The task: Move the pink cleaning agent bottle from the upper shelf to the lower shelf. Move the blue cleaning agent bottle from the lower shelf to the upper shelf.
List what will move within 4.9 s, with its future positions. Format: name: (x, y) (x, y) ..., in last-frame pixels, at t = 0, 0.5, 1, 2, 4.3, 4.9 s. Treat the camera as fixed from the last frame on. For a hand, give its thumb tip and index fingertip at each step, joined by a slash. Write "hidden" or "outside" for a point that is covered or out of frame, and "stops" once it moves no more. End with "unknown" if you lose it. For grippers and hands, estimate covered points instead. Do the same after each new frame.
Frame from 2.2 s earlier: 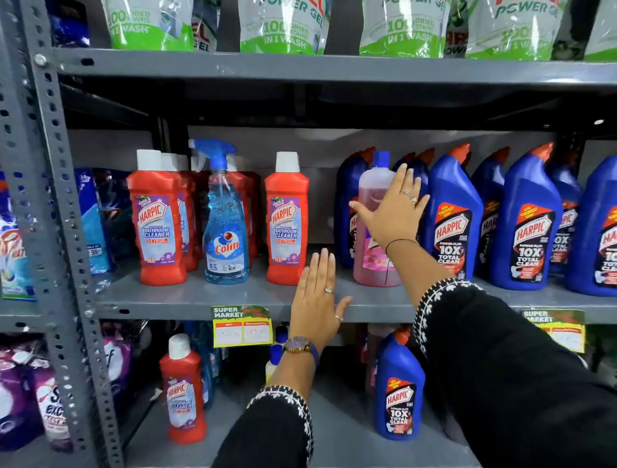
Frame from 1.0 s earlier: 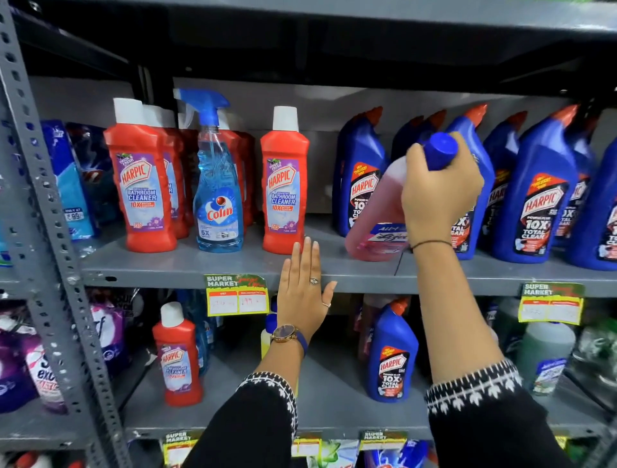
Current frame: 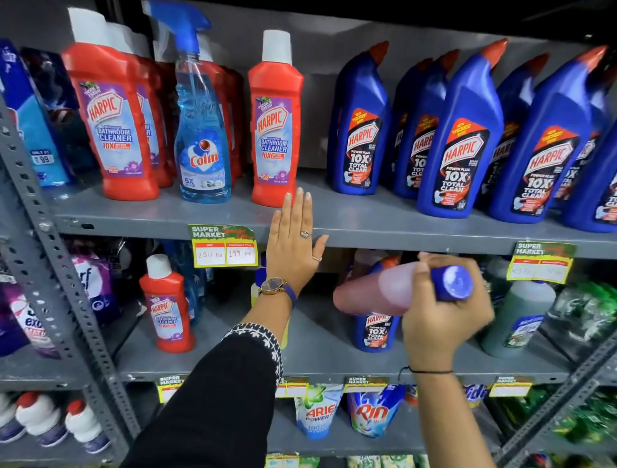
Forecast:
pink Lizol bottle with blue cap: (390, 291) (329, 304) (315, 308) (326, 302) stops
dark blue Harpic toilet cleaner bottle: (377, 318) (377, 318) (377, 318) (370, 309) (393, 132) (389, 131)
right hand: (431, 262)/(429, 262) (340, 271)/(346, 282) (314, 268)/(323, 273) (366, 258)/(402, 264) (404, 19)/(419, 35) (344, 156)/(429, 131)

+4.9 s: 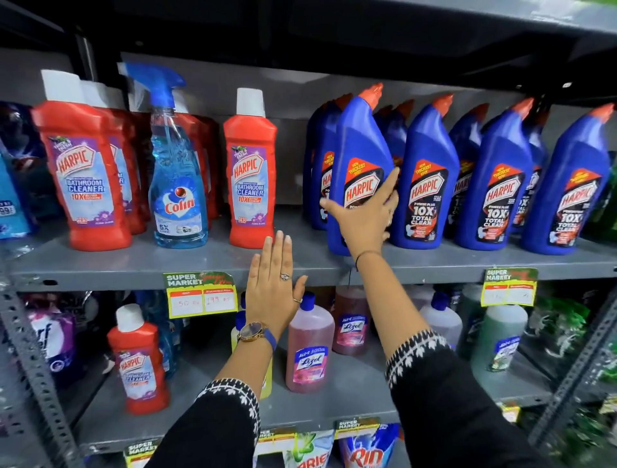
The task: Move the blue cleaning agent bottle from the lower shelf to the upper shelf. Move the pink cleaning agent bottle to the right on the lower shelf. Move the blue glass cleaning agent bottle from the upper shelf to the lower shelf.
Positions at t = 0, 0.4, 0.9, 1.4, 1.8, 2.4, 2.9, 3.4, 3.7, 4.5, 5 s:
pink Lizol bottle with blue cap: (309, 345) (309, 345) (309, 345) (309, 345) (302, 345) (332, 339) (362, 339) (364, 337) (365, 341) (361, 349) (361, 349)
left hand: (300, 265)/(282, 232) (300, 268)/(283, 233) (300, 268)/(282, 234) (301, 268)/(283, 235) (300, 268)/(283, 237) (301, 269)/(286, 236) (299, 268)/(285, 236) (298, 268)/(283, 231) (297, 271)/(278, 235) (103, 270)/(69, 226) (81, 282)/(53, 245)
right hand: (319, 198)/(395, 172) (315, 206)/(383, 183) (315, 209)/(383, 184) (317, 312)/(341, 298) (280, 321)/(320, 298) (315, 324)/(345, 305) (349, 326)/(373, 305) (348, 327)/(376, 302) (352, 340)/(389, 309) (224, 226)/(236, 196) (173, 223)/(203, 186)

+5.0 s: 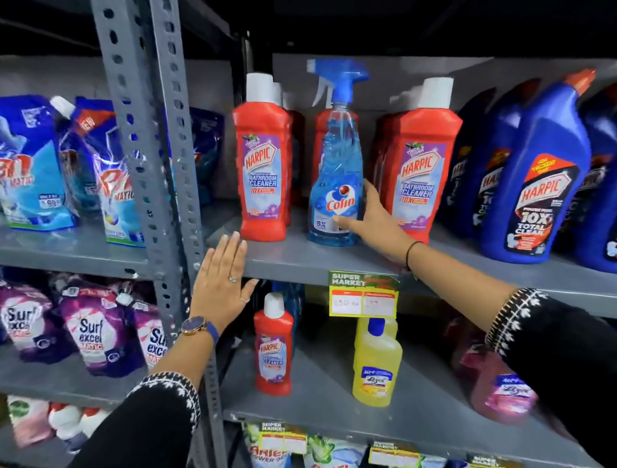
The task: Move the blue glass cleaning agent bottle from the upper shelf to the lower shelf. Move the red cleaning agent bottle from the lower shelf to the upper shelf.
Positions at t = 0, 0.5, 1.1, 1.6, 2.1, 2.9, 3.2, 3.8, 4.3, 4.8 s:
blue Colin glass cleaner spray bottle: (336, 164) (337, 164) (335, 166) (320, 164) (290, 313) (308, 349) (308, 343) (308, 337) (301, 341) (301, 341)
right hand: (333, 220)/(356, 183) (331, 224)/(336, 200) (331, 224)/(335, 197) (323, 229)/(323, 204) (293, 385)/(301, 344) (308, 394)/(318, 357) (304, 385)/(320, 354) (304, 379)/(319, 358) (279, 379)/(304, 362) (266, 366)/(281, 350)

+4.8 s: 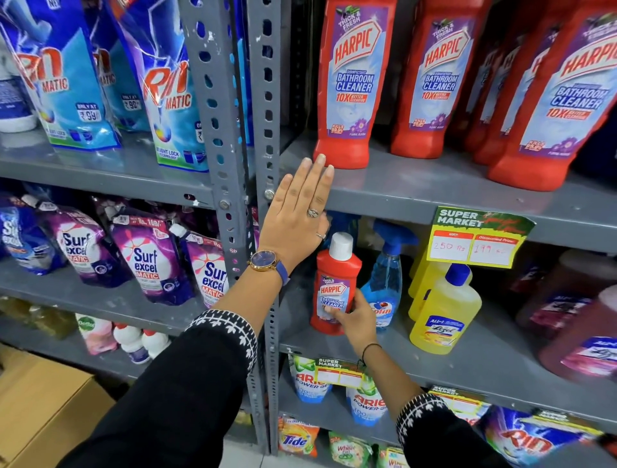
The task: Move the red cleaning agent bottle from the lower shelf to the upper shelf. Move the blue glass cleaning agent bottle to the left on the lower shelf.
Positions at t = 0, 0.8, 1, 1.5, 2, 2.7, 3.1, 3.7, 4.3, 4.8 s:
blue Colin glass cleaner spray bottle: (384, 280) (384, 280) (384, 280) (384, 280) (384, 280) (384, 280) (384, 280) (384, 280) (379, 286) (367, 291)
red Harpic bathroom cleaner bottle: (335, 287) (357, 281) (369, 233) (476, 37) (450, 56) (445, 66) (446, 63) (449, 58) stops
right hand: (326, 307)/(340, 292) (339, 322)/(353, 291) (341, 280)/(358, 244) (430, 90)/(459, 52) (427, 108)/(443, 78) (430, 171)/(426, 138) (429, 164)/(424, 137) (491, 161)/(499, 148) (359, 292)/(404, 273) (350, 301)/(378, 284)

